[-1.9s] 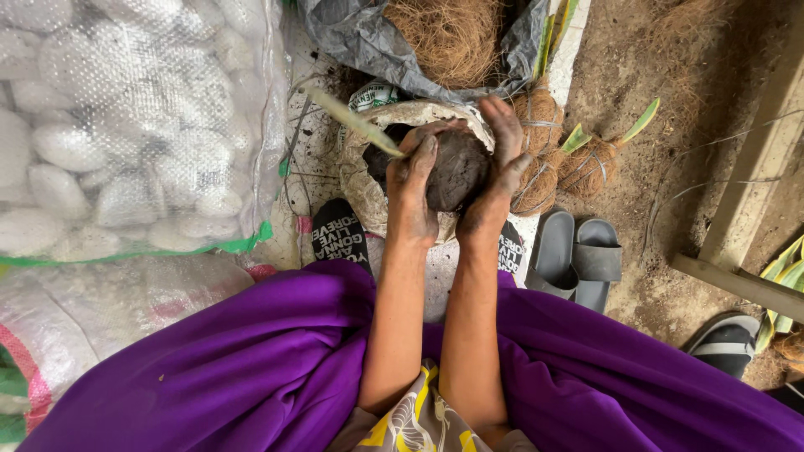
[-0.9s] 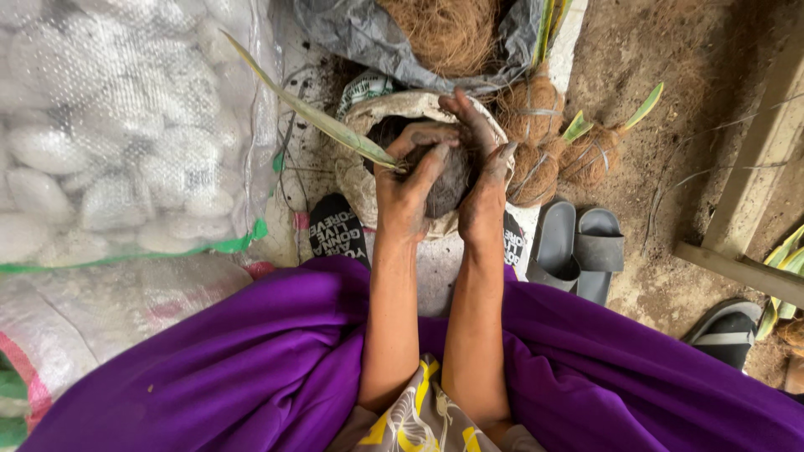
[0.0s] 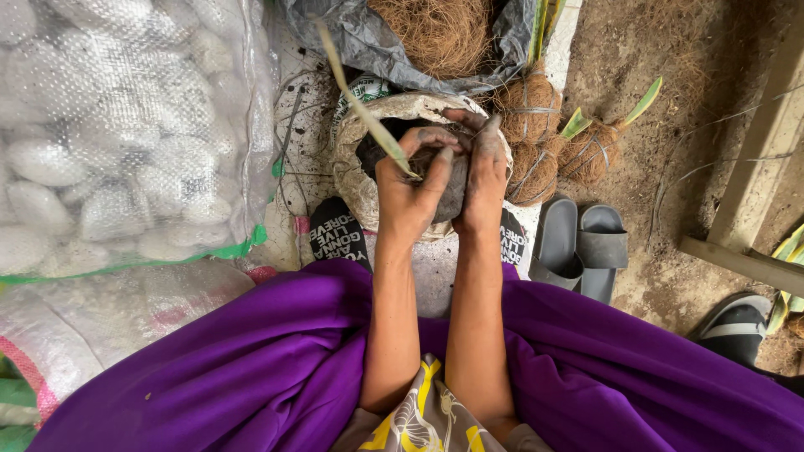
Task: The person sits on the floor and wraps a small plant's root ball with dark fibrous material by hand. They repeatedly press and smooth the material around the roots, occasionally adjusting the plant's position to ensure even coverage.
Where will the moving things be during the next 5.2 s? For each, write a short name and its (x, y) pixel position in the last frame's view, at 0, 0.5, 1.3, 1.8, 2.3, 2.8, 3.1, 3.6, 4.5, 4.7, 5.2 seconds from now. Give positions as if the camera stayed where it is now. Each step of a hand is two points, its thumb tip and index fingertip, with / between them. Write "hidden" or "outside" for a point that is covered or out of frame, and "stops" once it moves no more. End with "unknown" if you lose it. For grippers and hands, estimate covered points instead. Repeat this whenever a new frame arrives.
snake plant with dark soil root ball: (442, 180) (448, 155) (449, 166) (444, 166) (439, 173) (446, 182) (442, 182) (451, 170) (455, 178) (449, 183) (446, 168)
left hand: (449, 153)/(453, 141) (423, 134)/(428, 124) (428, 137)/(438, 134) (448, 159)/(430, 128) (428, 154)/(436, 140) (436, 158)/(445, 133) (434, 152)/(433, 107) (452, 152)/(444, 116) (464, 170)/(457, 126) (435, 173)/(420, 103) (454, 150)/(435, 127)
right hand: (502, 126)/(455, 112) (481, 150)/(468, 112) (485, 139)/(462, 127) (514, 153)/(466, 98) (464, 149)/(454, 114) (507, 154)/(470, 95) (467, 149)/(449, 117) (520, 150)/(462, 137) (516, 162)/(464, 111) (452, 164)/(439, 147) (512, 165)/(459, 138)

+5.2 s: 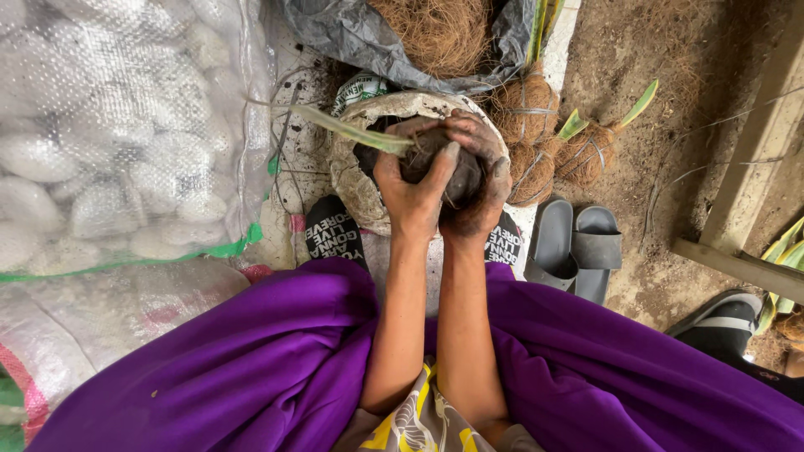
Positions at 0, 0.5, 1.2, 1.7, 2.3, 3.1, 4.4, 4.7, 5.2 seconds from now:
snake plant with dark soil root ball: (443, 167) (441, 183) (453, 171) (439, 178) (440, 174) (447, 175) (450, 180) (459, 176) (458, 180)
left hand: (452, 150)/(433, 126) (439, 183)/(408, 106) (456, 146)/(444, 122) (446, 163)/(433, 149) (416, 154)/(408, 146) (425, 137)/(423, 130) (440, 153)/(436, 138) (457, 144)/(451, 124) (461, 164)/(460, 145)
right hand: (509, 165)/(456, 138) (499, 144)/(439, 136) (516, 162)/(514, 122) (465, 150)/(457, 119) (498, 146)/(461, 143) (532, 176)/(464, 173) (500, 146)/(474, 138) (531, 157)/(478, 149) (506, 140)/(511, 104)

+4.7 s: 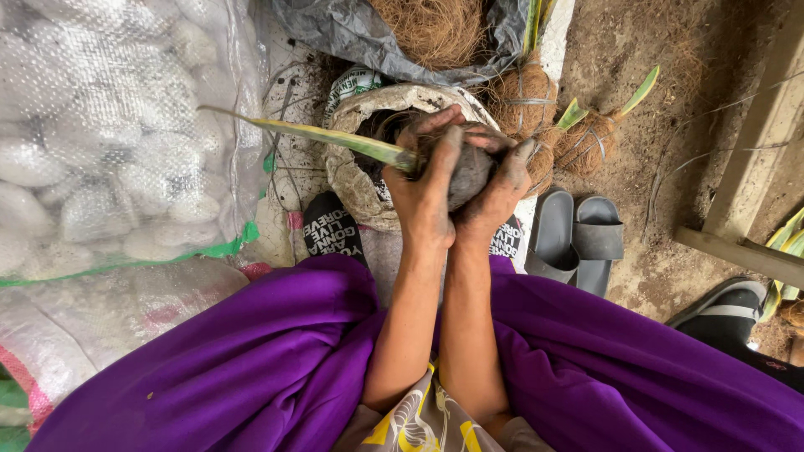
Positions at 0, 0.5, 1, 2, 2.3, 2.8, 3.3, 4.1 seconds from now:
snake plant with dark soil root ball: (456, 169) (455, 174) (453, 180) (455, 183) (443, 180) (434, 175) (435, 164) (462, 144)
left hand: (454, 137)/(447, 117) (458, 157)/(457, 138) (450, 149)/(461, 144) (454, 151)/(471, 143) (434, 142)/(428, 91) (411, 143)/(430, 132) (421, 133)/(412, 101) (458, 117)/(467, 110)
right hand: (529, 149)/(476, 142) (503, 132)/(508, 95) (483, 137)/(449, 127) (537, 142)/(461, 98) (476, 151)/(444, 141) (511, 146)/(436, 117) (461, 132)/(439, 116) (535, 102)/(475, 74)

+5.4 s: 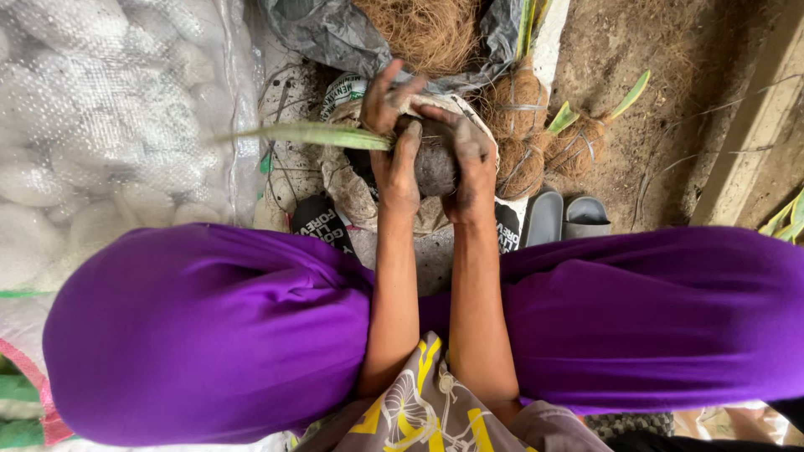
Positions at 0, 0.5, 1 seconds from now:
left hand: (416, 129)/(419, 91) (434, 137)/(437, 112) (421, 146)/(444, 140)
right hand: (466, 127)/(436, 110) (516, 161)/(450, 120) (503, 142)/(449, 97)

